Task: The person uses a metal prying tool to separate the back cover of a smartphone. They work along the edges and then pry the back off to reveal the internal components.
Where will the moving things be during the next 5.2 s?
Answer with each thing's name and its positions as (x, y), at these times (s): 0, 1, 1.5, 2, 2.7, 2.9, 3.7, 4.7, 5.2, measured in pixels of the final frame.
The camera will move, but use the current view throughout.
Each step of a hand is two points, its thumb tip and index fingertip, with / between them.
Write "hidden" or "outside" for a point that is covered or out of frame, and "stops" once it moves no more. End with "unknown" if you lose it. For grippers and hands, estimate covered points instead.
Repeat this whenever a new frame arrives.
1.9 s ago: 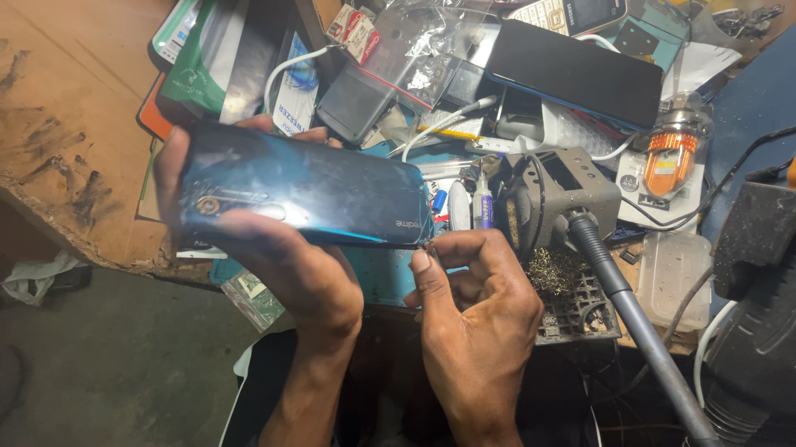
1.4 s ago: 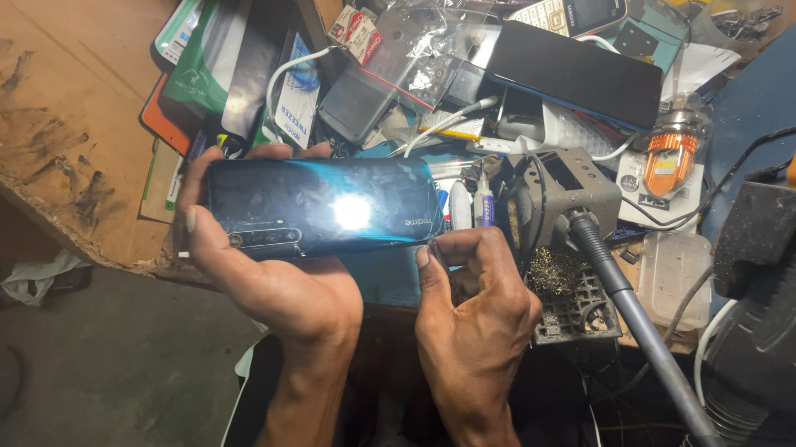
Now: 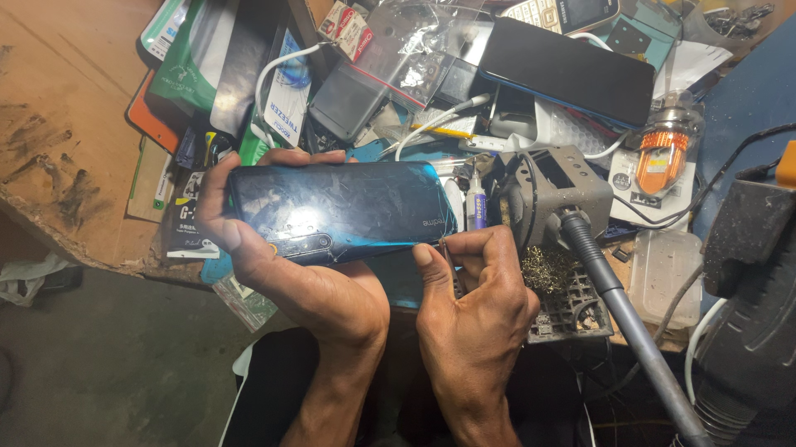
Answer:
teal Realme smartphone: (338, 212) (367, 194) (375, 207) (384, 204) (373, 200) (367, 199) (370, 198) (378, 207) (367, 210)
thin metal prying tool: (449, 261) (465, 240) (476, 240) (481, 228) (461, 231) (459, 227) (451, 237) (459, 234) (458, 232)
teal phone back cover: (338, 212) (367, 194) (375, 207) (384, 204) (373, 200) (367, 199) (370, 198) (378, 207) (367, 210)
left hand: (216, 228)/(250, 159) (222, 162)/(311, 150) (255, 192)/(314, 171) (269, 207)/(319, 184) (258, 208)/(308, 183) (252, 210)/(302, 182) (251, 208)/(302, 180) (258, 203)/(305, 188) (237, 203)/(292, 195)
right hand: (421, 242)/(443, 249) (450, 240)/(461, 229) (464, 236)/(480, 223) (461, 227)/(478, 217) (464, 226)/(460, 210) (462, 231)/(457, 210) (438, 240)/(448, 229) (450, 235)/(486, 177) (441, 235)/(472, 178)

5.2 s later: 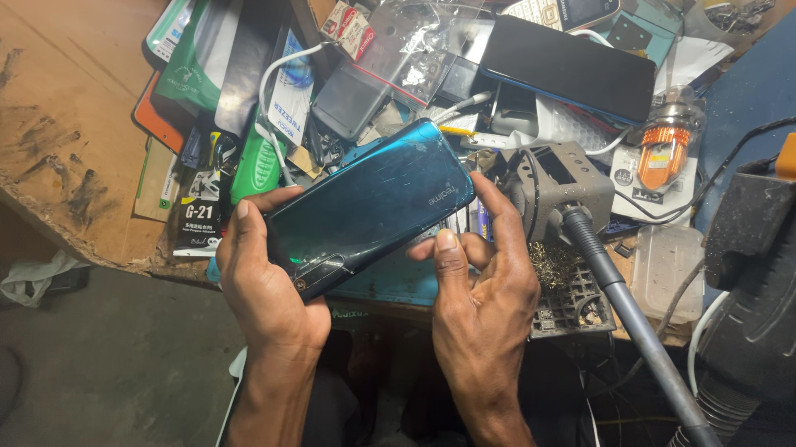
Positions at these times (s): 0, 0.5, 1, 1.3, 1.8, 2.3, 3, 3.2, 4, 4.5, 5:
teal Realme smartphone: (367, 209) (364, 210) (367, 214) (338, 202) (361, 189) (373, 198) (369, 212) (369, 211) (367, 207) (381, 203) (350, 197)
thin metal prying tool: (458, 230) (464, 228) (475, 229) (444, 229) (444, 228) (416, 249) (398, 266) (397, 266) (383, 262) (394, 255) (401, 265)
teal phone back cover: (367, 209) (364, 210) (367, 214) (338, 202) (361, 189) (373, 198) (369, 212) (369, 211) (367, 207) (381, 203) (350, 197)
left hand: (237, 203)/(291, 194) (234, 200)/(286, 192) (244, 205)/(290, 196) (211, 212)/(259, 193) (248, 204)/(291, 180) (251, 201)/(310, 179) (254, 196)/(322, 175) (256, 204)/(323, 179) (258, 217)/(320, 179) (269, 212)/(329, 176) (243, 211)/(300, 172)
right hand: (441, 232)/(470, 176) (440, 231)/(467, 181) (459, 228)/(514, 165) (433, 232)/(440, 185) (435, 235)/(434, 187) (410, 256)/(413, 243) (388, 265)/(393, 253) (387, 265)/(391, 255) (381, 271)/(386, 258) (385, 261)/(391, 255) (388, 267)/(393, 257)

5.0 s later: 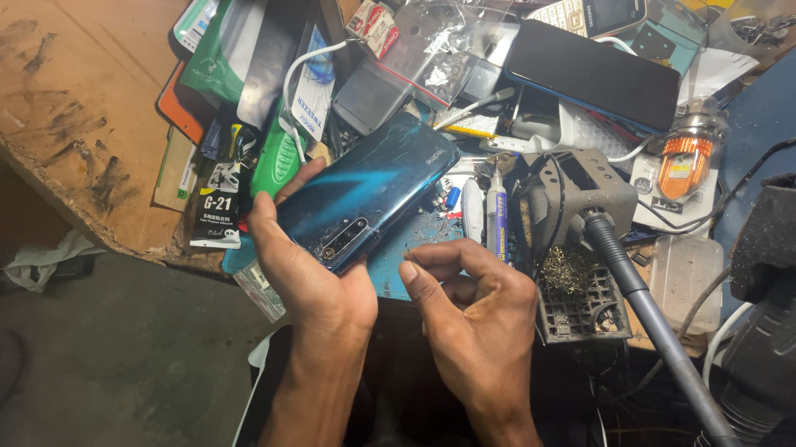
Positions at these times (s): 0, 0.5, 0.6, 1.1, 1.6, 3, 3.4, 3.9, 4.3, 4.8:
teal Realme smartphone: (367, 194) (376, 194) (376, 196) (391, 197) (390, 191) (344, 192) (360, 193) (347, 196) (332, 198) (334, 195)
thin metal prying tool: (417, 263) (396, 288) (399, 290) (388, 275) (402, 269) (420, 280) (448, 269) (457, 268) stops
teal phone back cover: (367, 194) (376, 194) (376, 196) (391, 197) (390, 191) (344, 192) (360, 193) (347, 196) (332, 198) (334, 195)
left hand: (260, 203)/(318, 167) (265, 198)/(328, 162) (265, 198)/(330, 161) (287, 195)/(347, 168) (296, 204)/(346, 171) (320, 208)/(370, 138) (335, 172)/(367, 124) (332, 182)/(299, 126) (330, 189)/(275, 140) (329, 181)/(284, 131)
right hand: (404, 265)/(409, 255) (383, 288)/(377, 273) (380, 285)/(378, 271) (387, 279)/(392, 274) (398, 275)/(401, 268) (410, 282)/(404, 272) (435, 264)/(435, 255) (436, 254)/(439, 245) (433, 253)/(437, 240) (432, 259)/(434, 244)

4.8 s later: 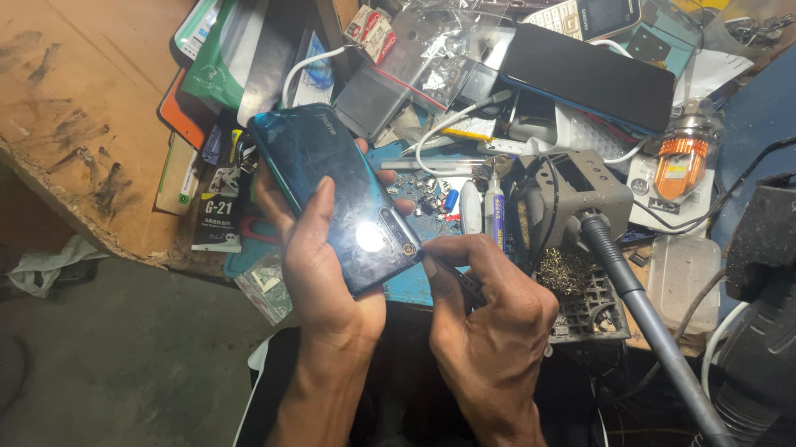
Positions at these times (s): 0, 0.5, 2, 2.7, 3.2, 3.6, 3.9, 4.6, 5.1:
teal Realme smartphone: (333, 199) (348, 199) (359, 205) (316, 191) (334, 192) (334, 193) (338, 196) (333, 201) (321, 197)
thin metal prying tool: (458, 274) (459, 275) (450, 276) (473, 266) (457, 277) (460, 279) (462, 279) (454, 280) (414, 293)
teal phone back cover: (333, 199) (348, 199) (359, 205) (316, 191) (334, 192) (334, 193) (338, 196) (333, 201) (321, 197)
left hand: (328, 185)/(284, 135) (328, 180)/(314, 135) (317, 170)/(375, 152) (249, 164)/(310, 124) (266, 166)/(328, 123) (276, 170)/(316, 135) (286, 175)/(315, 140) (285, 187)/(294, 153) (247, 197)/(306, 141)
right hand: (430, 262)/(432, 246) (434, 264)/(435, 252) (428, 282)/(425, 266) (447, 258)/(451, 241) (425, 264)/(426, 251) (429, 266)/(435, 257) (432, 265)/(443, 258) (428, 271)/(431, 261) (392, 293)/(405, 274)

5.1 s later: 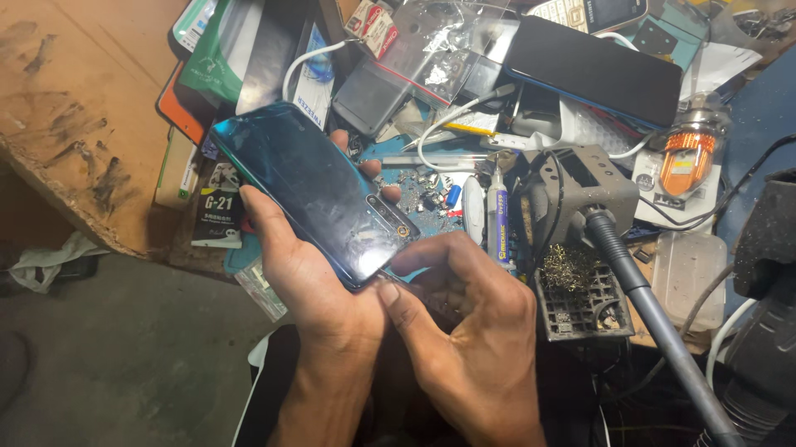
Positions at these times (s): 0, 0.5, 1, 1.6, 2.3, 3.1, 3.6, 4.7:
teal Realme smartphone: (317, 192) (323, 192) (335, 190) (337, 186) (340, 179) (333, 170) (393, 179) (406, 191)
thin metal prying tool: (410, 288) (428, 285) (450, 274) (449, 272) (452, 266) (461, 254) (465, 253) (464, 260)
teal phone back cover: (317, 192) (323, 192) (335, 190) (337, 186) (340, 179) hidden hidden hidden
left hand: (242, 192)/(301, 136) (257, 196)/(308, 138) (268, 188)/(336, 130) (271, 180)/(336, 123) (264, 171)/(336, 113) (342, 164)/(307, 120) (427, 196)/(386, 138) (437, 206)/(399, 158)
right hand: (388, 288)/(401, 269) (408, 276)/(420, 266) (432, 265)/(441, 254) (433, 266)/(443, 254) (428, 264)/(435, 251) (402, 270)/(410, 229) (402, 271)/(411, 215) (429, 241)/(433, 225)

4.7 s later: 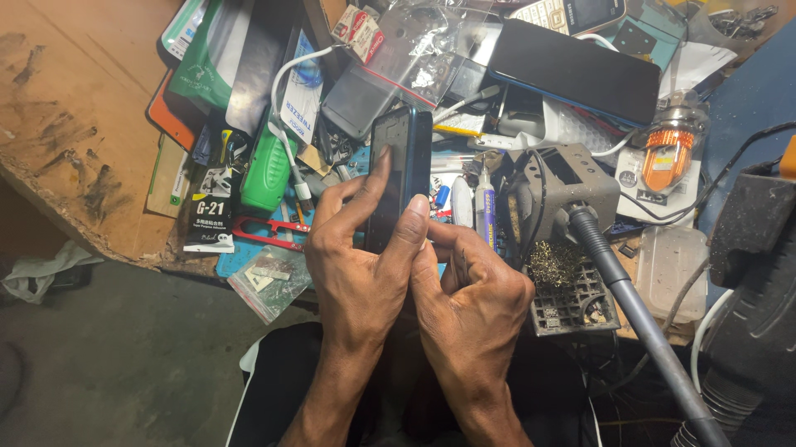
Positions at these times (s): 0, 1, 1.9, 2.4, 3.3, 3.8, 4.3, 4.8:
thin metal prying tool: (454, 260) (449, 248) (450, 243) (453, 243) (458, 242) (440, 251) (448, 244) (455, 243)
teal phone back cover: hidden (436, 186) (432, 192) (431, 199) (428, 204) (428, 192) (420, 202) (420, 207)
left hand: (426, 206)/(388, 161) (434, 224)/(401, 157) (424, 226)/(394, 162) (420, 223)/(393, 160) (402, 214)/(388, 160) (419, 222)/(391, 163) (398, 203)/(399, 170) (390, 202)/(398, 181)
right hand: (419, 242)/(423, 225) (426, 229)/(423, 244) (427, 222)/(420, 249) (426, 221)/(414, 241) (433, 220)/(415, 235) (416, 226)/(408, 228) (419, 225)/(406, 223) (425, 225)/(410, 228)

